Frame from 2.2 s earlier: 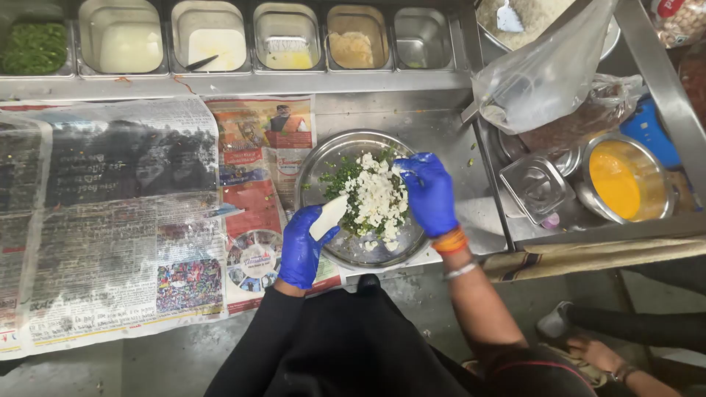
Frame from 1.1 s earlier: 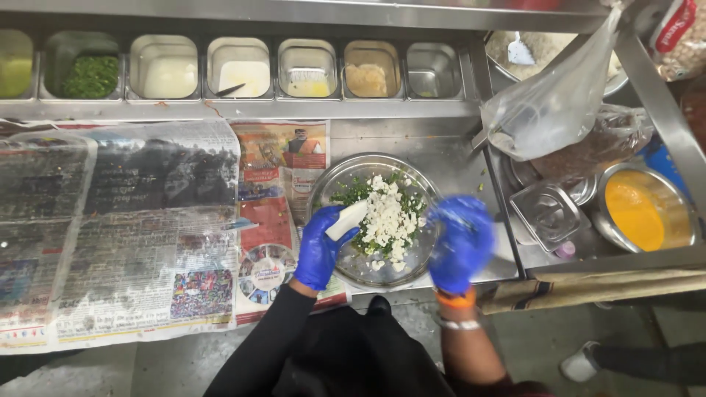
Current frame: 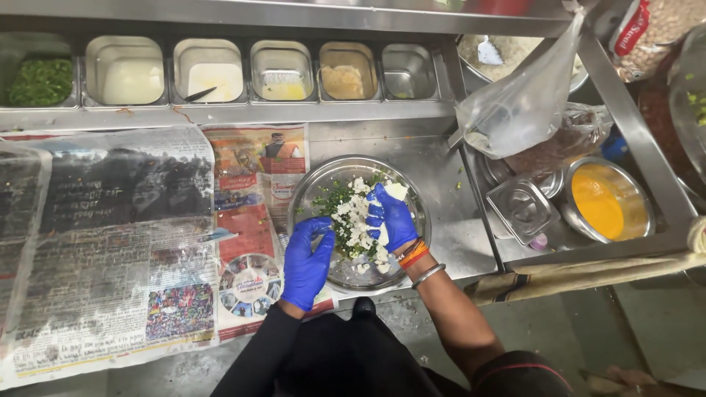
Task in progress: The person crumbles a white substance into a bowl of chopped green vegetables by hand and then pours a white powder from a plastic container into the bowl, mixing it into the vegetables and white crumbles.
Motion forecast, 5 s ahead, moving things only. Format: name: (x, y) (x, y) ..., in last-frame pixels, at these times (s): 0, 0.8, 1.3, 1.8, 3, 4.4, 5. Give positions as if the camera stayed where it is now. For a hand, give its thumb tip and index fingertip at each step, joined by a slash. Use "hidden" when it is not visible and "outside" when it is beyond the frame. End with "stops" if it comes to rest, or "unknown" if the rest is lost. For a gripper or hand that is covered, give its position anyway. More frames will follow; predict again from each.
white paneer block: (385, 210) (376, 212) (380, 206) (365, 205) (382, 205) (382, 206) (375, 206)
left hand: (331, 236)/(328, 224) (309, 241)/(312, 232) (304, 245)/(304, 235) (304, 245)/(304, 236) (298, 245)/(300, 237) (299, 248)/(301, 242) (301, 249)/(304, 243)
right hand: (379, 188)/(373, 197) (367, 192)/(355, 188) (379, 185)/(373, 182) (354, 206)/(355, 188) (376, 181)/(374, 186) (371, 210)/(370, 201) (369, 213)/(368, 203)

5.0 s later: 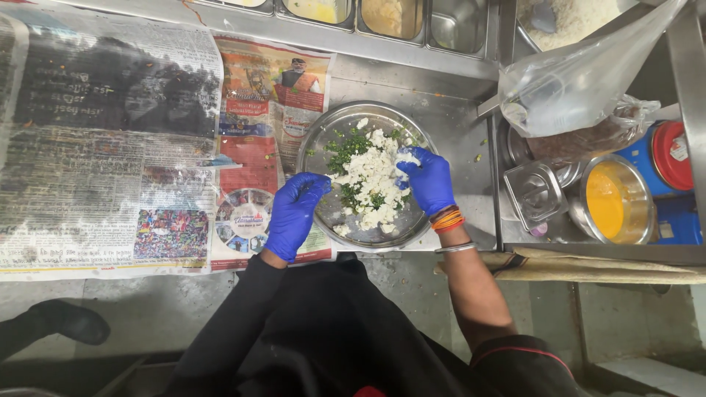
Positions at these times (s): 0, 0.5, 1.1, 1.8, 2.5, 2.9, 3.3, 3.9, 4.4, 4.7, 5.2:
left hand: (323, 187)/(327, 182) (322, 186)/(325, 181) (326, 189)/(330, 183) (403, 208)/(408, 198) (449, 212)/(457, 200) (442, 220)/(467, 213) (464, 229)/(482, 222) (457, 186)/(487, 172) (451, 206)/(465, 197) (450, 201)/(447, 202) (373, 225)/(382, 213)
right hand: (400, 165)/(399, 154) (400, 175)/(395, 155) (407, 167)/(405, 159) (408, 157)/(412, 150) (463, 141)/(460, 131) (540, 111)/(519, 104) (551, 114)/(572, 98) (506, 84)/(527, 75) (564, 108)/(560, 80) (617, 115)/(606, 85) (403, 157)/(418, 143)

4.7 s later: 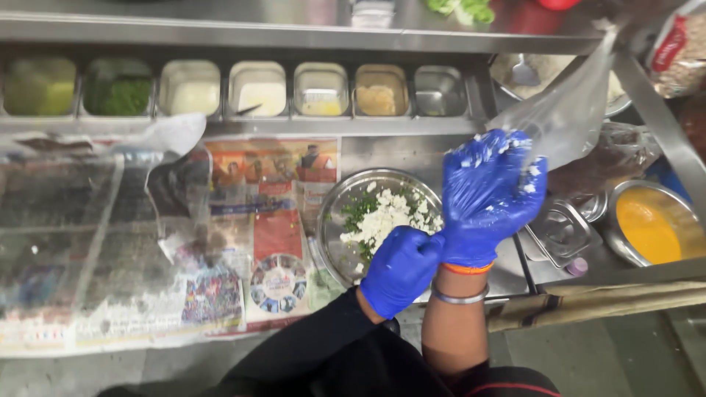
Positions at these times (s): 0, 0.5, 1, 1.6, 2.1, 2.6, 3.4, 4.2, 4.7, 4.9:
round steel plate of chopped greens: (382, 232) (382, 232) (382, 232) (374, 237) (375, 237) (372, 246) (372, 240) stops
left hand: (438, 253)/(434, 254) (381, 285)/(387, 274) (299, 224)/(296, 219) (295, 218)/(293, 219) (303, 221)/(298, 223) (304, 233)/(297, 230) (309, 229)/(302, 225) stops
right hand: (535, 165)/(517, 145) (402, 222)/(414, 208) (352, 250)/(354, 216) (378, 225)/(387, 209) (363, 272)/(369, 220) (382, 253)/(374, 235) (339, 210)/(353, 189) (362, 251)/(362, 231) (361, 243)/(362, 211) (339, 250)/(335, 222)

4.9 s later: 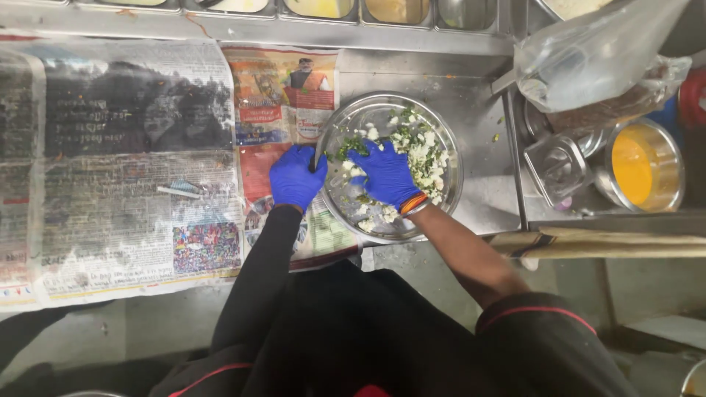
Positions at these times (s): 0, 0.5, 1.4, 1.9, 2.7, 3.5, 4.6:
right hand: (357, 185)/(352, 152) (399, 171)/(407, 142) (406, 194)/(407, 154) (392, 187)/(388, 165) (331, 147)/(338, 131) (387, 169)/(380, 151) (431, 120)/(438, 109)

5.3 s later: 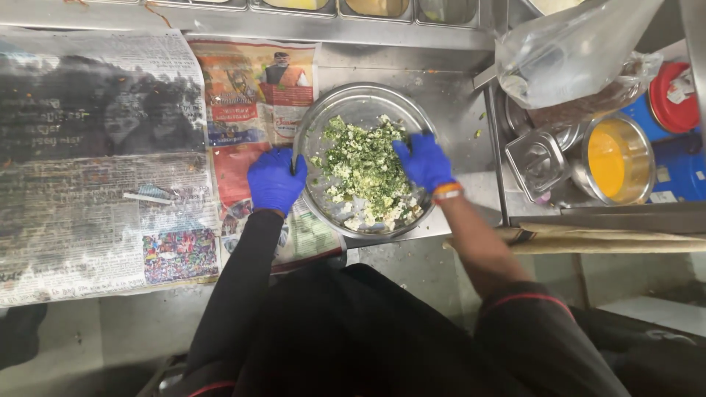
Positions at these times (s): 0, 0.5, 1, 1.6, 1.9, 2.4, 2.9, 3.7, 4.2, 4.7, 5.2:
right hand: (391, 141)/(402, 138) (369, 170)/(368, 146) (386, 214)/(393, 160) (360, 181)/(363, 162) (366, 180)/(357, 157) (382, 198)/(356, 175) (377, 218)/(348, 210) (348, 178)/(349, 162) (391, 159)/(399, 132) (360, 167)/(362, 146) (359, 152)/(369, 115)

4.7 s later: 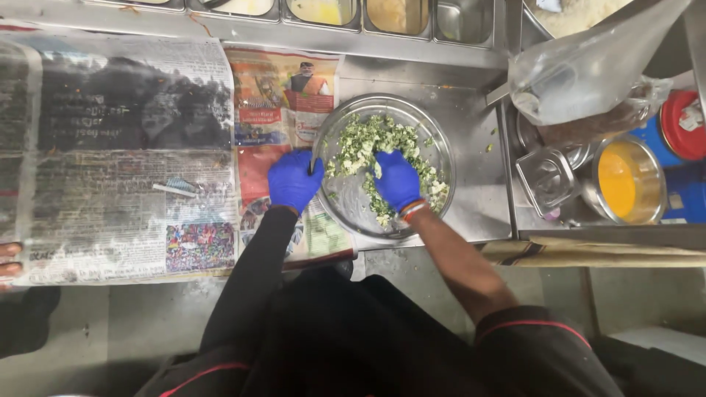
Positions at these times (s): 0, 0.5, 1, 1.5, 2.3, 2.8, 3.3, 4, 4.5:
right hand: (374, 172)/(376, 152) (375, 156)/(385, 122) (380, 148)/(384, 126) (360, 190)/(376, 157) (403, 171)/(413, 147) (321, 179)/(318, 149) (366, 187)/(368, 159) (381, 151)/(396, 121) (361, 194)/(363, 170)

